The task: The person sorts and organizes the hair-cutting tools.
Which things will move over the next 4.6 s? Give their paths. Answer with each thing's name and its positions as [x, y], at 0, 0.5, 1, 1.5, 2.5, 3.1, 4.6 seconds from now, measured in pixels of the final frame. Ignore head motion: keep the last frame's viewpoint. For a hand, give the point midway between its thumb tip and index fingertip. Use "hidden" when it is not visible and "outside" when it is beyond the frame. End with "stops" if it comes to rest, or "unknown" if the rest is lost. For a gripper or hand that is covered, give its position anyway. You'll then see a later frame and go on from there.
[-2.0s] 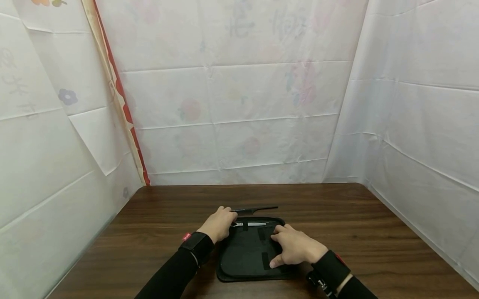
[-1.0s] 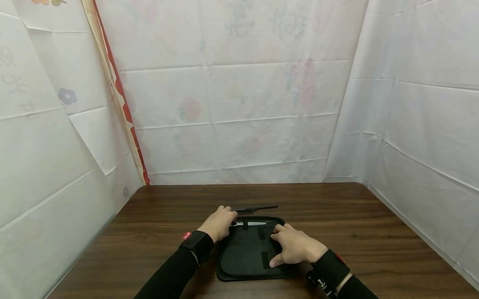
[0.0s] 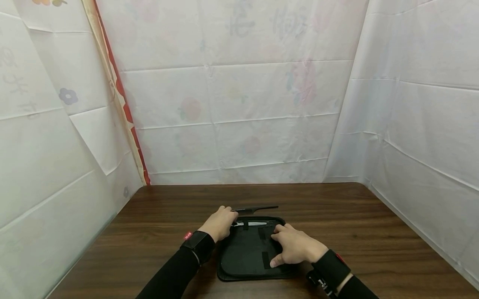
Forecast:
silver hair-cutting scissors: [242, 224] [242, 224] [250, 224] stops

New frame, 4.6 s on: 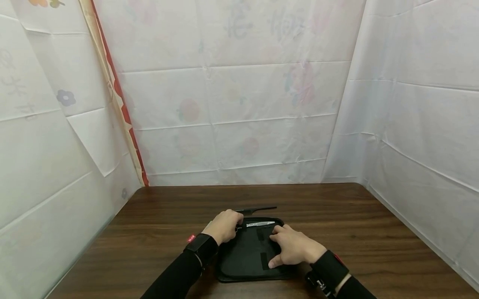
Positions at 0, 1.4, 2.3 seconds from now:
left hand: [231, 229] [226, 228] [199, 228]

